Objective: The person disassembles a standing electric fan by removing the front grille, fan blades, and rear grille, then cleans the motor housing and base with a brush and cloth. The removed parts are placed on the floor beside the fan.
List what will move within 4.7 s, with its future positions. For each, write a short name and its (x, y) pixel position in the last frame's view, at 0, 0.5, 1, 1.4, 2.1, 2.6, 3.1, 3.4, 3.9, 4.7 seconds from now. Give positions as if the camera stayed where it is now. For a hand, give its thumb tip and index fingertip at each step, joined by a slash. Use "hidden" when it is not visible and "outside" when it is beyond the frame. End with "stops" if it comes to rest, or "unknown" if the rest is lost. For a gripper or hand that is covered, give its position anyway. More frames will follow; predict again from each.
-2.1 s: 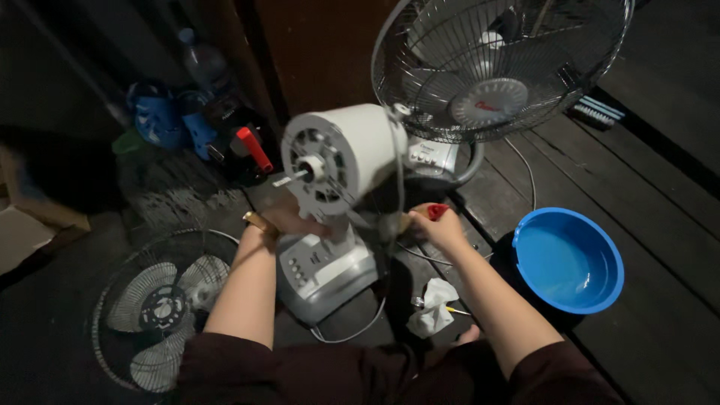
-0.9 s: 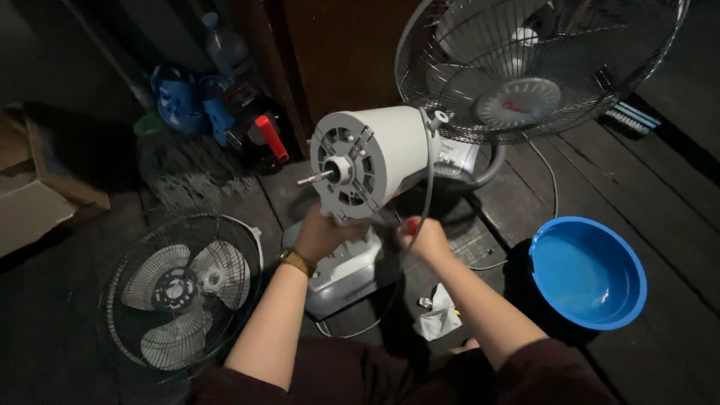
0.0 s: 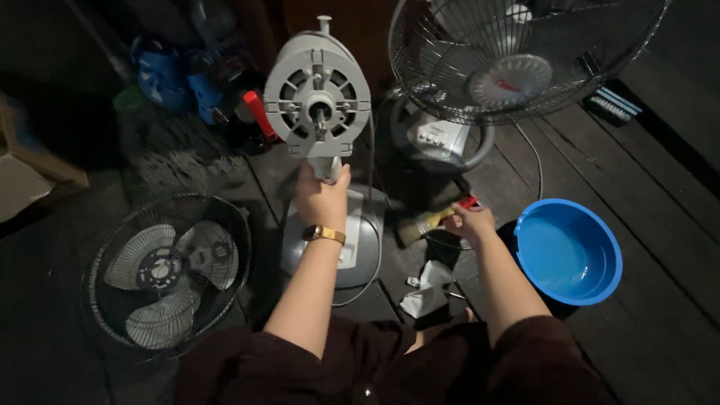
white cleaning cloth: (428, 290) (427, 296) (401, 240) (365, 224) (360, 242) (375, 233) (373, 229) (363, 247) (363, 269) (377, 252)
left hand: (348, 166)/(317, 158) (350, 182)/(324, 160) (343, 189)/(302, 159) (275, 241)/(256, 228) (295, 240)/(283, 234) (309, 251)/(296, 243) stops
right hand: (454, 203)/(456, 206) (428, 283)/(444, 278) (412, 233)/(411, 226) (371, 230)/(379, 214) (358, 257)/(365, 227) (362, 242)/(380, 219) (364, 242)/(380, 220) (338, 264)/(363, 242) (328, 285)/(362, 263) (351, 254)/(383, 245)

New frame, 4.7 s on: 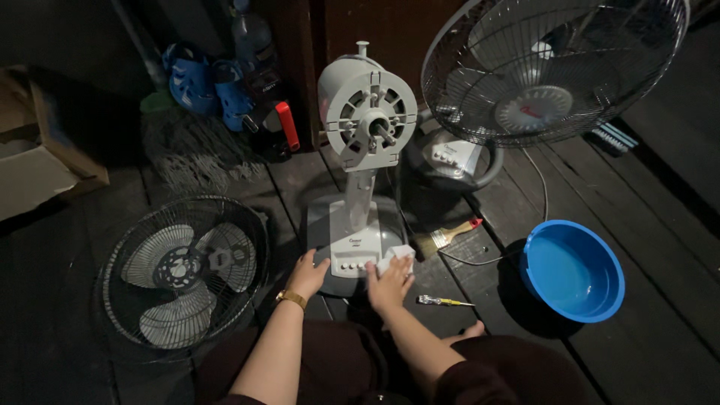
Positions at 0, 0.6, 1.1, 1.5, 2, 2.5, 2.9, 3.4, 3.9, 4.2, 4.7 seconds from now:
white cleaning cloth: (395, 260) (396, 240) (395, 219) (380, 210) (386, 199) (381, 218) (364, 238) (331, 228) (335, 201) (319, 202) (339, 269)
left hand: (328, 260)/(311, 248) (328, 260)/(313, 249) (330, 261)/(314, 249) (331, 263)/(314, 251) (330, 266)/(313, 252) (333, 267)/(316, 250) (334, 266)/(317, 250) (317, 246)/(316, 255) (304, 242)/(294, 245) (294, 244)/(297, 246) (306, 241)/(292, 225)
right hand: (367, 262)/(397, 255) (375, 245)/(399, 233) (380, 226)/(383, 216) (369, 230)/(370, 223) (373, 204)/(375, 200) (369, 240)/(377, 218) (357, 261)/(356, 236) (322, 261)/(326, 231) (299, 220)/(325, 193) (304, 234)/(307, 210) (354, 312)/(334, 283)

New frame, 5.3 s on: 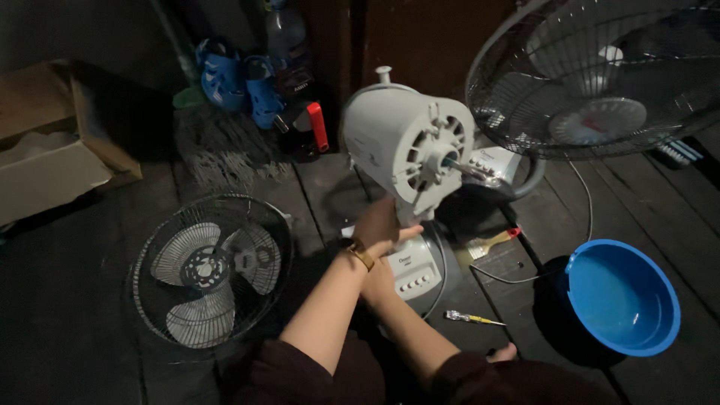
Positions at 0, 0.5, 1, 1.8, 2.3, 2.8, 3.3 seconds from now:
white fan body with bare motor and base: (403, 214) (379, 190) stops
white cleaning cloth: (351, 234) (425, 226) (365, 258) (373, 256) (404, 240) (392, 269) (425, 250)
left hand: (421, 232)/(407, 201) (400, 200)/(372, 180) stops
right hand: (351, 268)/(353, 251) (406, 242)/(418, 221) (360, 285)/(357, 260) (370, 281)/(371, 262) (372, 261)/(392, 237) (389, 292)/(389, 273) (407, 278)/(417, 255)

